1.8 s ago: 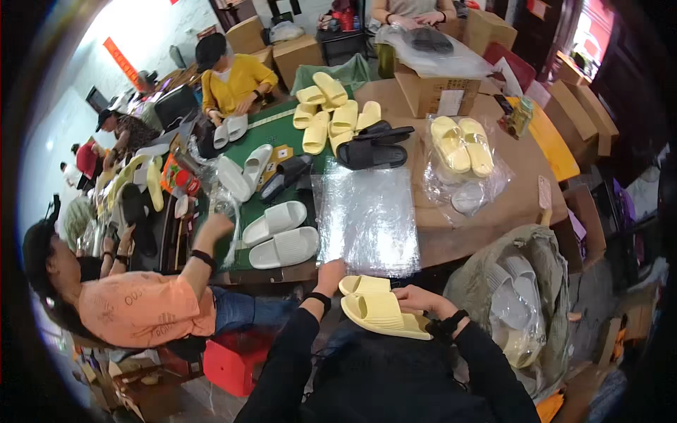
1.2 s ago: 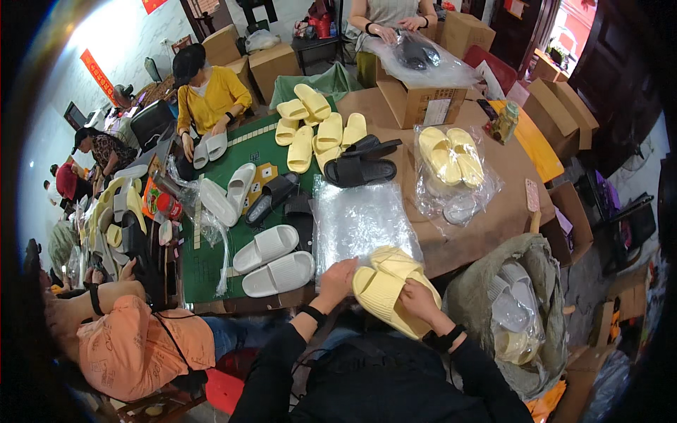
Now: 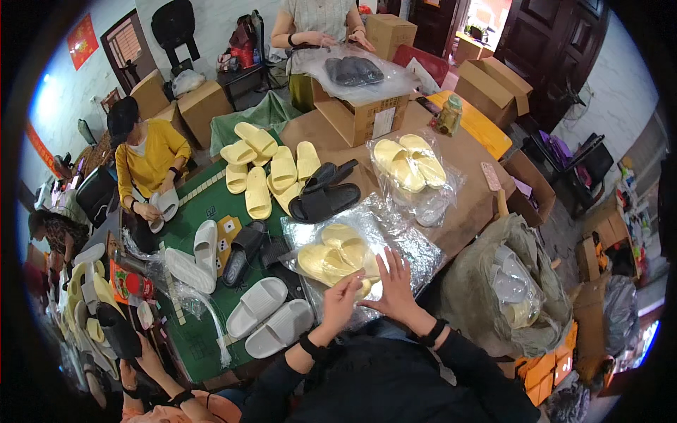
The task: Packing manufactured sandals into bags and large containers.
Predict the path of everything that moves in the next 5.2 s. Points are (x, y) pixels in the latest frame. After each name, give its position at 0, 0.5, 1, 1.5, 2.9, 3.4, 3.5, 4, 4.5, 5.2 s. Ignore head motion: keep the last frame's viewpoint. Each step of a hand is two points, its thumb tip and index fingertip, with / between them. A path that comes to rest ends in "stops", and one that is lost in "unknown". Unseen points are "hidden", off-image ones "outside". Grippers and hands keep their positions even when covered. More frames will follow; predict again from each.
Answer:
pair of yellow sandals: (338, 259) (365, 245) (412, 156) (387, 181) (387, 181) (387, 181) (387, 181) (387, 181) (407, 214) (420, 163)
clear plastic bag: (336, 261) (366, 247) (411, 166) (397, 193) (397, 193) (397, 193) (397, 193) (397, 193) (406, 219) (420, 171)
pair of black sandals: (325, 195) (325, 195) (325, 195) (325, 195) (326, 197) (331, 233) (351, 255) (339, 253) stops
left hand: (354, 280)/(360, 273) (378, 315)/(386, 301) (356, 304)/(356, 290) (330, 302)/(318, 288) (326, 296)/(327, 297) (326, 294)/(328, 299) (332, 288)/(333, 294) (324, 289)/(324, 293) (357, 313)/(355, 302) (362, 322)/(359, 313)
right hand: (364, 300)/(378, 257) (399, 254)/(392, 247) (421, 186)/(426, 168) (414, 210)/(414, 216) (317, 209)/(327, 202) (348, 236)/(342, 222) (373, 260)/(372, 253) (374, 251)/(380, 234) (411, 239)/(426, 240) (424, 171)/(434, 166)

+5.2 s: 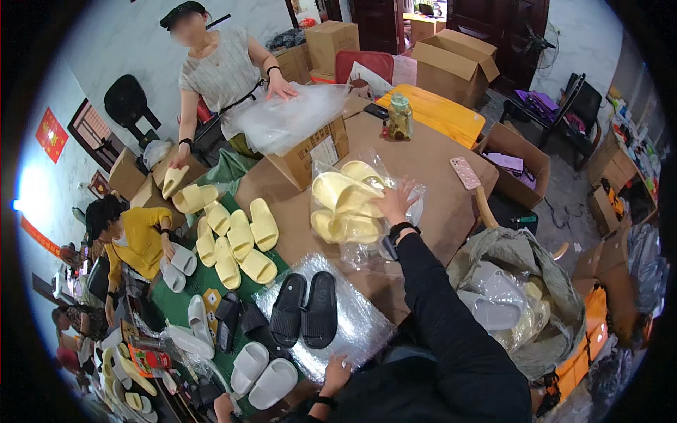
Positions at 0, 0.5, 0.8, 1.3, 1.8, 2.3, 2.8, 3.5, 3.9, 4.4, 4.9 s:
pair of yellow sandals: (347, 209) (344, 230) (332, 225) (411, 285) (568, 329) (553, 325) (501, 321) (491, 306) (486, 300) stops
clear plastic bag: (353, 215) (350, 234) (338, 230) (422, 310) (559, 341) (552, 339) (503, 333) (496, 322) (491, 315) stops
bagged pair of yellow sandals: (362, 177) (341, 188) (342, 178) (436, 119) (594, 273) (585, 271) (527, 299) (526, 285) stops
large green woven sack: (513, 305) (513, 305) (513, 305) (513, 305) (471, 312) (481, 313) (496, 306) (495, 304) (489, 296) (504, 297) (510, 298)
left hand: (350, 364)/(347, 355) (345, 366)/(341, 360) (343, 365)/(340, 359) (374, 346)/(374, 330) (474, 340)/(480, 322) (431, 319)/(436, 304) (435, 323)/(448, 303) (441, 321)/(443, 295) (441, 318)/(443, 295) (439, 326)/(435, 319) (434, 321)/(431, 321)
right hand: (373, 200)/(385, 189) (358, 217)/(363, 210) (346, 210)/(349, 196) (459, 253)/(483, 231) (572, 321)/(581, 320) (560, 333)/(567, 324) (516, 333)/(511, 328) (509, 328)/(511, 319) (538, 344)/(531, 342) (582, 321)/(575, 317) (593, 324)/(587, 319)

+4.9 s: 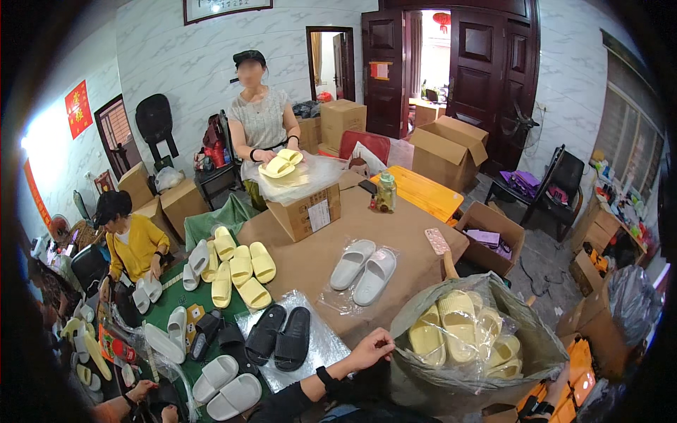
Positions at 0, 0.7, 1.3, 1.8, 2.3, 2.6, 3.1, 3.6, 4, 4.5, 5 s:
bagged pair of grey sandals: (364, 271) (364, 271) (364, 271) (360, 268) (367, 273) (372, 270) (365, 276) (345, 256) (368, 251) (504, 355) (511, 363)
left hand: (394, 345)/(392, 346) (363, 365)/(368, 360) (317, 373)/(320, 367) (303, 376)/(305, 373) (286, 382)/(286, 380) (291, 382)/(292, 381) (290, 394)/(290, 392) (281, 391)/(284, 388) (322, 377)/(326, 368) (424, 385)/(439, 374) (422, 386)/(430, 384)
right hand: (568, 361)/(560, 358) (495, 363)/(495, 361) (299, 339)/(298, 338) (360, 292)/(377, 293) (371, 309)/(378, 304) (384, 296)/(388, 298) (372, 289)/(373, 295) (339, 254)/(340, 251) (411, 252)/(408, 248) (487, 353)/(479, 346) (484, 353)/(474, 357)

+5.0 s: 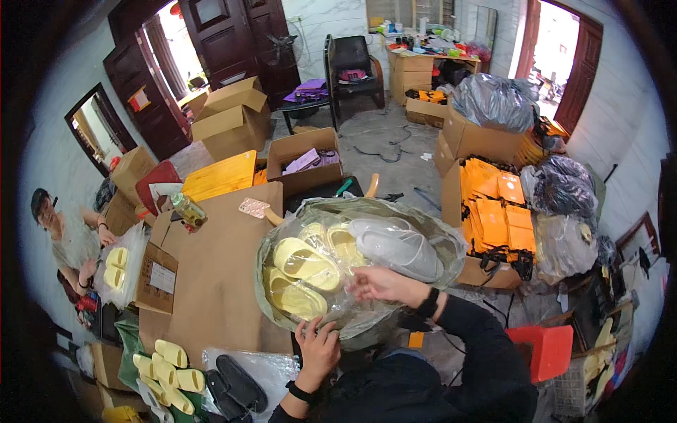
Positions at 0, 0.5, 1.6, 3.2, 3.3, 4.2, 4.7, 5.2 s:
large green woven sack: (360, 270) (354, 268) (349, 264) (355, 256) (357, 263) stops
left hand: (333, 340)/(334, 334) (334, 338)/(332, 329) (269, 282)/(261, 290) (265, 312)/(257, 303) (268, 312)/(254, 309) (303, 413)/(303, 406) outside outside
right hand: (355, 268)/(350, 278) (433, 219)/(435, 216) (386, 198)/(387, 194) (357, 276)/(354, 250) (352, 277)/(354, 249) (288, 401)/(280, 386) outside outside

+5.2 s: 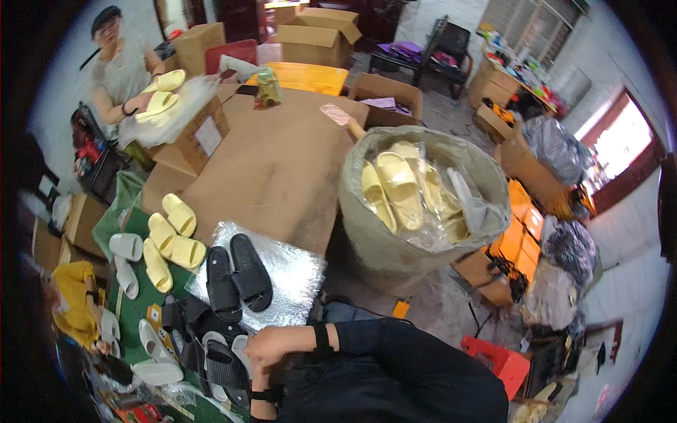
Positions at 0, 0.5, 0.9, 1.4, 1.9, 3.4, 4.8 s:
pair of black sandals: (238, 277) (228, 284) (236, 286) (263, 255) (262, 255) (275, 286) (263, 273)
empty clear plastic bag: hidden hidden hidden hidden hidden (229, 280) (237, 196)
left hand: (278, 352)/(267, 339) (281, 339)/(266, 336) (304, 326)/(294, 316) (303, 316)/(294, 301) (294, 316)/(286, 309) (260, 291)/(255, 285) (273, 302)/(268, 298)
right hand: (261, 365)/(253, 355) (254, 310)/(249, 299) (239, 297)/(232, 283) (256, 247)/(256, 248) (266, 247)/(266, 245) (285, 257)/(282, 258) (278, 273)/(280, 275)

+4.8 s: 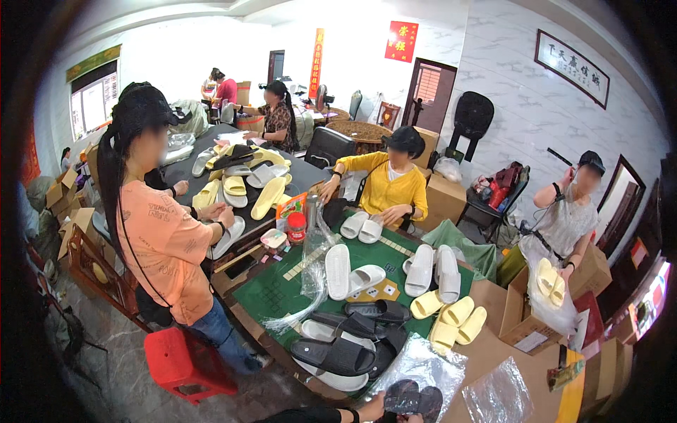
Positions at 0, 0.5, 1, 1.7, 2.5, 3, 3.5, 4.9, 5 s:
pair of black sandals: (413, 401) (411, 394) (407, 392) (409, 383) (411, 380) (412, 380) (413, 377) (411, 391) (413, 392)
clear plastic bag: (418, 383) (415, 383) (415, 382) (414, 380) (411, 377) (412, 375) (412, 379) (406, 396) (409, 396)
left hand: (387, 406)/(391, 402) (380, 407)/(381, 405) (374, 408)/(372, 409) (371, 411)/(369, 411) (369, 411)/(365, 412) (368, 411)/(367, 411) (370, 417)/(368, 419) outside outside
right hand: (409, 413)/(406, 413) (409, 412)/(410, 410) outside/(409, 403) (385, 408)/(406, 393) (399, 417)/(415, 401) (386, 406)/(395, 395) (392, 417)/(407, 402) outside/(416, 414) outside/(416, 415)

